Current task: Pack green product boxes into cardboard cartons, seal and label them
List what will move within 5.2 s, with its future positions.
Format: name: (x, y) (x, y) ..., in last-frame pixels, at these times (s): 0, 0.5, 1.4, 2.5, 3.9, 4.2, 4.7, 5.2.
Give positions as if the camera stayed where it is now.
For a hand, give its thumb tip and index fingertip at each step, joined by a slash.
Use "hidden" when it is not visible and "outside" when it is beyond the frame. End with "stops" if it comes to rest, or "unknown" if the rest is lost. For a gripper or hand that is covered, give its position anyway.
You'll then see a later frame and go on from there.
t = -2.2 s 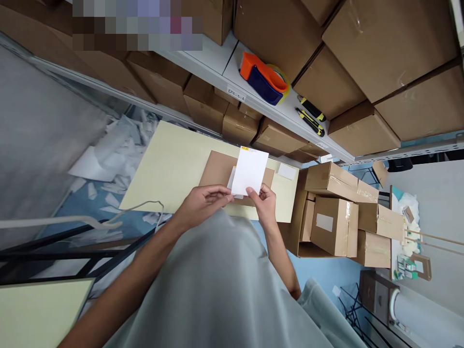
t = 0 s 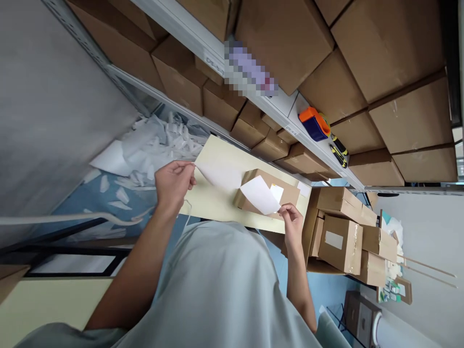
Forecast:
white adhesive label: (260, 195) (267, 196) (308, 198) (315, 211) (301, 209) (272, 226) (299, 206) (285, 201)
right hand: (281, 209)/(280, 213) (281, 203)/(280, 208) (311, 201)/(309, 208) (338, 209)/(322, 205) (295, 215)/(294, 219) (265, 239)/(267, 246) (298, 209)/(295, 212) (285, 201)/(284, 204)

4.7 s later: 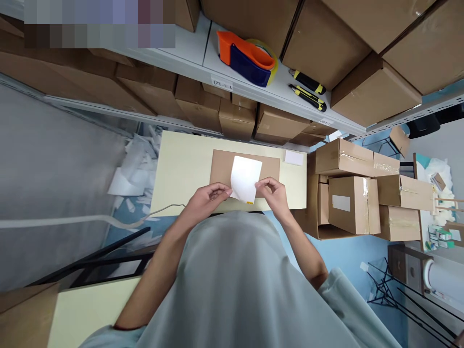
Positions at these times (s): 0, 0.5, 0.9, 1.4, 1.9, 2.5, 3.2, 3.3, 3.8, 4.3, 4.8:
left hand: (237, 191)/(230, 195) (240, 189)/(235, 193) (234, 187)/(234, 191) (234, 187)/(235, 192) (233, 188)/(235, 192) (246, 186)/(246, 167) (247, 183)/(245, 163) (246, 181)/(244, 162) (244, 187)/(244, 166) stops
right hand: (256, 183)/(257, 187) (256, 177)/(257, 181) (255, 175)/(254, 180) (255, 176)/(254, 179) (256, 177)/(255, 180) (250, 182)/(250, 168) (247, 181)/(249, 164) (249, 179)/(250, 163) (254, 189)/(252, 175) (246, 177)/(246, 162) (254, 191)/(252, 177)

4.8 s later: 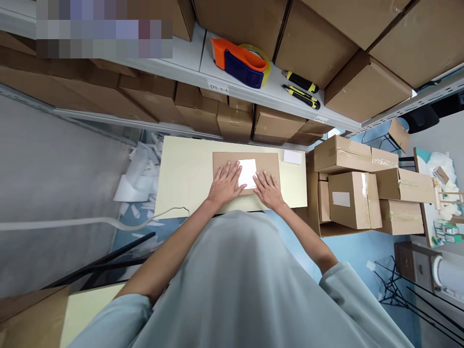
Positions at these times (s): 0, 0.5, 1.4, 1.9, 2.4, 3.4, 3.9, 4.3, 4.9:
left hand: (245, 184)/(242, 166) (246, 183)/(245, 167) (260, 198)/(264, 196) (263, 191)/(263, 188) (254, 196)/(262, 193) (238, 178)/(240, 175) (225, 184)/(232, 182) (223, 190)/(228, 179) (234, 181)/(239, 189)
right hand: (254, 189)/(252, 176) (262, 159)/(247, 152) (287, 155)/(264, 145) (285, 153)/(263, 143) (288, 154)/(263, 144) (282, 162)/(258, 158) (279, 164)/(258, 161) (255, 161)/(239, 166) (266, 148)/(247, 137)

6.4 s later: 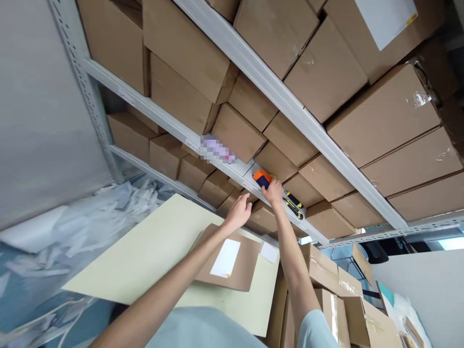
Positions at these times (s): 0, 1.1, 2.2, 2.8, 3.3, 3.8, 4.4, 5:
orange and blue tape dispenser: (263, 180) (248, 230) (260, 292) (260, 307) (256, 329) (258, 281) (248, 301) (245, 291)
left hand: (249, 203)/(251, 193) (230, 247)/(236, 239) (256, 287)/(259, 273) (266, 303)/(266, 305) (228, 319)/(225, 325) (225, 282)/(222, 284) (215, 293)/(213, 294) (216, 279)/(217, 280)
right hand: (264, 187)/(270, 182) (241, 238)/(241, 235) (254, 324)/(243, 314) (261, 328)/(259, 320) outside (255, 297)/(257, 292) (247, 319)/(249, 312) (240, 307)/(243, 297)

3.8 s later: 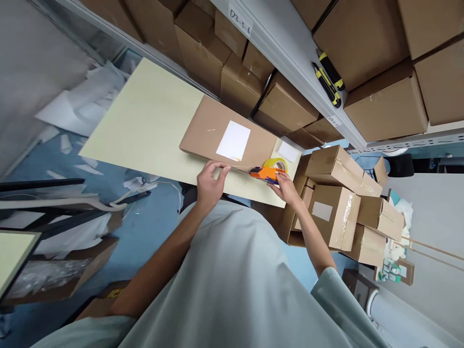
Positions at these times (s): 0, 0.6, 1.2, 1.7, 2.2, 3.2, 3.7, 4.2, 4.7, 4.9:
white adhesive label: (233, 141) (233, 141) (233, 141) (233, 141) (229, 137) (220, 127) (206, 144) (188, 134) (211, 141) (211, 143)
flat brown cardboard carton: (229, 138) (229, 138) (229, 138) (229, 138) (223, 134) (210, 124) (198, 142) (189, 137) (197, 143) (197, 144)
orange and blue tape dispenser: (269, 172) (261, 186) (258, 179) (257, 177) (262, 177) (254, 189) (263, 176) (240, 171) (225, 185) (229, 190)
left hand: (227, 166)/(226, 167) (223, 174)/(222, 175) (225, 165)/(225, 165) (226, 156)/(216, 151) unknown
right hand: (265, 183)/(268, 181) (260, 196)/(262, 192) (254, 188)/(257, 183) (252, 186)/(256, 181) (255, 185)/(258, 181) (253, 198)/(255, 194) (265, 185)/(264, 181) (244, 180)/(242, 177) (227, 194)/(223, 191) (236, 199)/(233, 194)

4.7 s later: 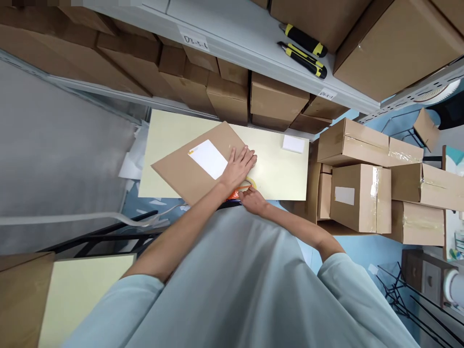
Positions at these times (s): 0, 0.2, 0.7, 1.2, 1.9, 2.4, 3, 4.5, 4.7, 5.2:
white adhesive label: (208, 159) (209, 160) (216, 161) (197, 159) (212, 156) (217, 162) (206, 168) (201, 177) stops
flat brown cardboard carton: (203, 162) (203, 164) (209, 165) (192, 160) (205, 156) (216, 161) (203, 167) (196, 179) stops
orange and blue tape dispenser: (241, 190) (247, 194) (278, 167) (256, 179) (264, 191) (268, 171) (246, 187) (277, 168) (285, 151) (260, 85)
left hand: (251, 165)/(259, 157) (249, 168)/(259, 161) (250, 181)/(261, 176) (242, 154)/(239, 139) (245, 180)/(255, 175) (239, 196)/(251, 193) (248, 150)/(247, 138) (244, 187)/(256, 180) (246, 187)/(256, 182) (249, 118)/(245, 108)
right hand: (245, 198)/(242, 197) (254, 201)/(251, 197) (281, 176)/(281, 171) (259, 188)/(259, 184) (266, 203)/(267, 196) (274, 177)/(271, 175) (254, 192)/(250, 190) (270, 174)/(277, 172) (280, 158)/(286, 155) (251, 96)/(248, 94)

